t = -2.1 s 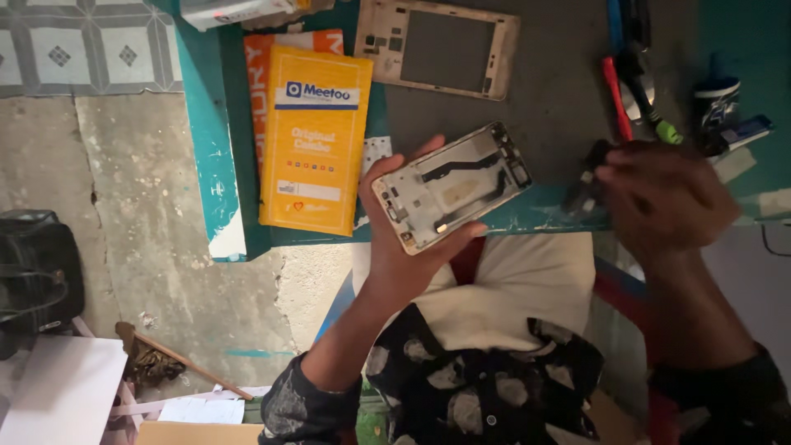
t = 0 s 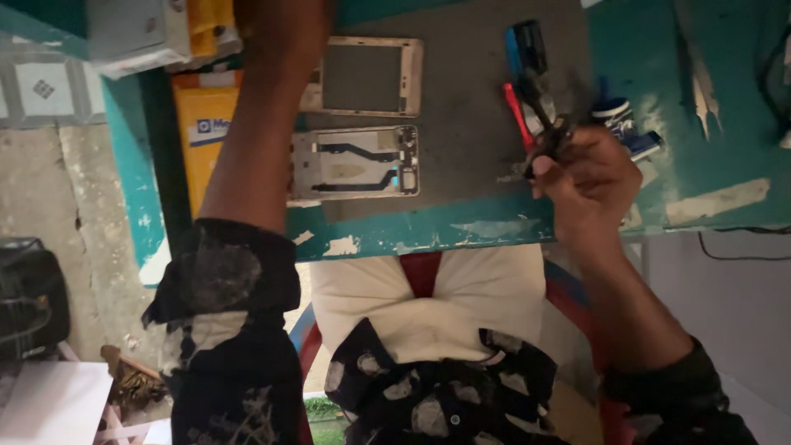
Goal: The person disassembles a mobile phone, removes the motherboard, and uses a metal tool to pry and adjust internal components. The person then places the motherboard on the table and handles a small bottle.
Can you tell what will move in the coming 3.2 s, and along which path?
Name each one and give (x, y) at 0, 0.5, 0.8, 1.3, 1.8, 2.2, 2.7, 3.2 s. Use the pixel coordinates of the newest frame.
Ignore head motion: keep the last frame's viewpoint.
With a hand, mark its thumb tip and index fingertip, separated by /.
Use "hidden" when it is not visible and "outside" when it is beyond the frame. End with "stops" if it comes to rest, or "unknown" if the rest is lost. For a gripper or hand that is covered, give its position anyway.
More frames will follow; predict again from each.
small black phone component: (548, 146) (527, 140) (522, 134) (519, 130) (518, 140) (526, 150) (512, 162) (505, 170)
right hand: (539, 159)/(553, 145) (520, 155)/(532, 134) (525, 150)/(535, 111) (529, 147)/(537, 116) (530, 155)/(547, 136) (543, 158)/(541, 135) (536, 172)/(530, 160) (525, 180)/(529, 174)

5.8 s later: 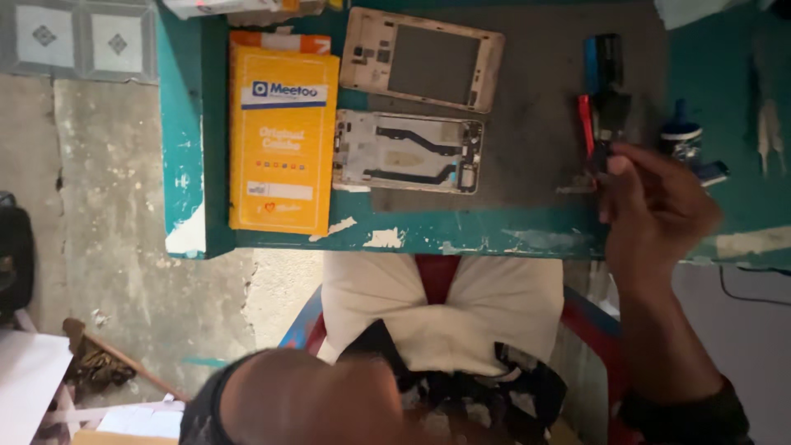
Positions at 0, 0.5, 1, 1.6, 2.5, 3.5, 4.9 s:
opened phone chassis with black flex cables: (408, 152) (408, 152) (412, 157) (464, 182) (429, 194) (429, 199) (425, 184)
small black phone component: (606, 133) (514, 60) stops
left hand: (503, 435)/outside (429, 259)/(439, 245) (426, 266)/(434, 248) (432, 228)/(450, 208) (435, 229)/(452, 224) (433, 227)/(448, 246) (427, 212)/(439, 203)
right hand: (614, 160)/(611, 157) (519, 127)/(537, 101) (441, 210)/(469, 102) (471, 231)/(565, 179) (475, 261)/(508, 205) (479, 242)/(501, 214) (479, 257)/(526, 189)

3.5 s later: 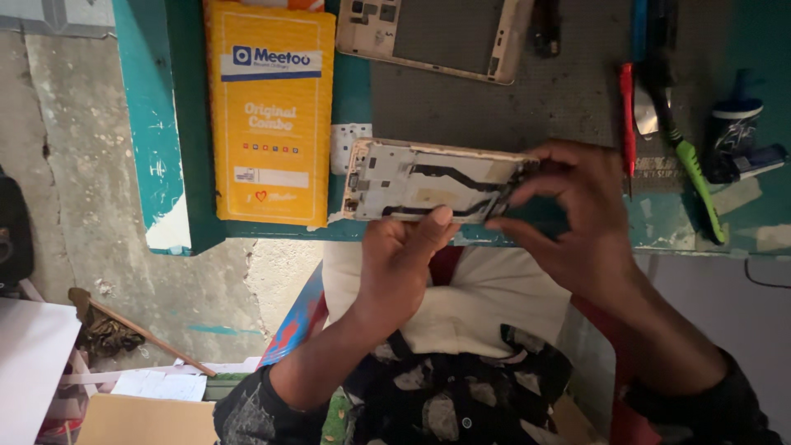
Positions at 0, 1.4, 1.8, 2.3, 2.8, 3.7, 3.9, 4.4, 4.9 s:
opened phone chassis with black flex cables: (439, 182) (436, 166) (442, 155) (441, 150) stops
left hand: (443, 213)/(458, 232) (437, 198)/(449, 186) (496, 254)/(496, 231) (491, 168)/(483, 156) (491, 159)/(486, 146) (466, 193)/(484, 151) (482, 199)/(483, 151) stops
right hand: (492, 228)/(518, 199) (492, 244)/(550, 174) (492, 227)/(546, 160) (498, 218)/(541, 155) (498, 216)/(548, 138) (502, 213)/(555, 133) (501, 215)/(552, 136) (536, 207)/(544, 144) (540, 194)/(553, 154)

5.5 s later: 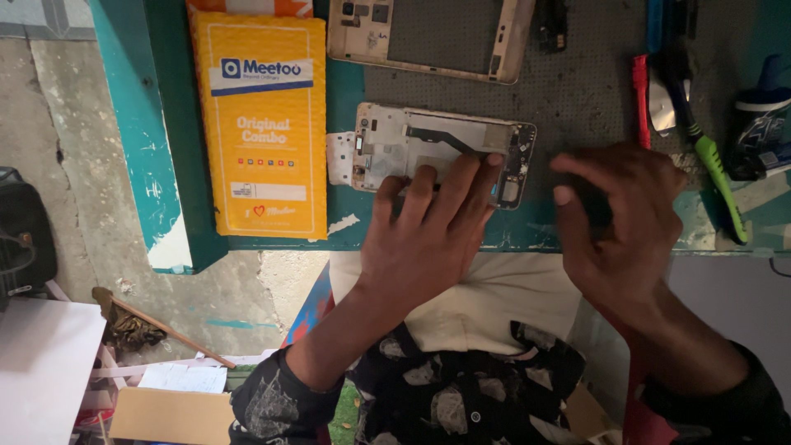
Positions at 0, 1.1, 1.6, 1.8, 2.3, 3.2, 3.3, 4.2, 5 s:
metal tweezers: hidden hidden hidden hidden hidden outside outside outside (783, 187)
small dark blue bottle with nozzle: (761, 115) (761, 115) (761, 115) (761, 115) (761, 115) (761, 115) outside outside outside
right hand: (559, 187)/(563, 166) (575, 177)/(560, 168) (573, 174)/(561, 163) (573, 175)/(561, 167) (568, 181)/(569, 164) (784, 124)/outside (786, 123)/outside outside outside

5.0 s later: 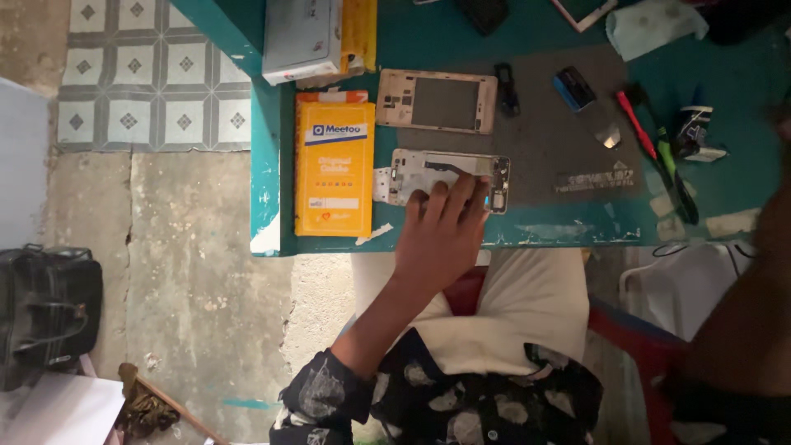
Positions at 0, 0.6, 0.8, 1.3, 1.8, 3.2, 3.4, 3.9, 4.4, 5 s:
metal tweezers: (628, 147) (593, 199) (548, 209) (532, 199) (537, 201) (565, 213) (570, 226) (562, 223) (574, 220) (581, 225)
right hand: (735, 126)/(753, 122) (554, 199)/(569, 181) (516, 200)/(530, 180) (511, 204)/(520, 181) (513, 201)/(523, 182) (537, 228)/(541, 204) (544, 237)/(547, 223) (535, 235)/(539, 224) (536, 240)/(541, 222) (547, 245)/(545, 228)

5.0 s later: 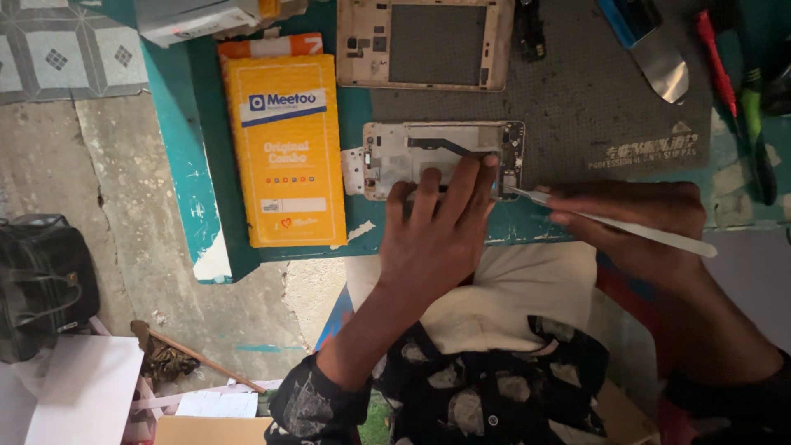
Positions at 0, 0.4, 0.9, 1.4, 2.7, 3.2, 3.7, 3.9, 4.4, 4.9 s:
metal tweezers: (613, 222) (612, 218) (606, 256) (600, 257) (548, 264) (550, 259) (561, 253) (565, 253) (572, 256) (575, 256)
left hand: (483, 205)/(486, 159) (483, 204)/(485, 158) (483, 204)/(485, 158) (486, 203)/(485, 156) (487, 203)/(483, 156) (489, 203)/(485, 155) (493, 201)/(488, 155) (494, 201)/(487, 155) (513, 203)/(485, 154) (518, 195)/(485, 152)
right hand: (561, 221)/(560, 200) (575, 221)/(572, 205) (550, 239)/(558, 220) (548, 245)/(556, 220) (530, 247)/(524, 233) (534, 243)/(526, 232) (544, 234)/(538, 230) (545, 232)/(543, 228) (546, 231)/(547, 227) (546, 232)/(549, 225)

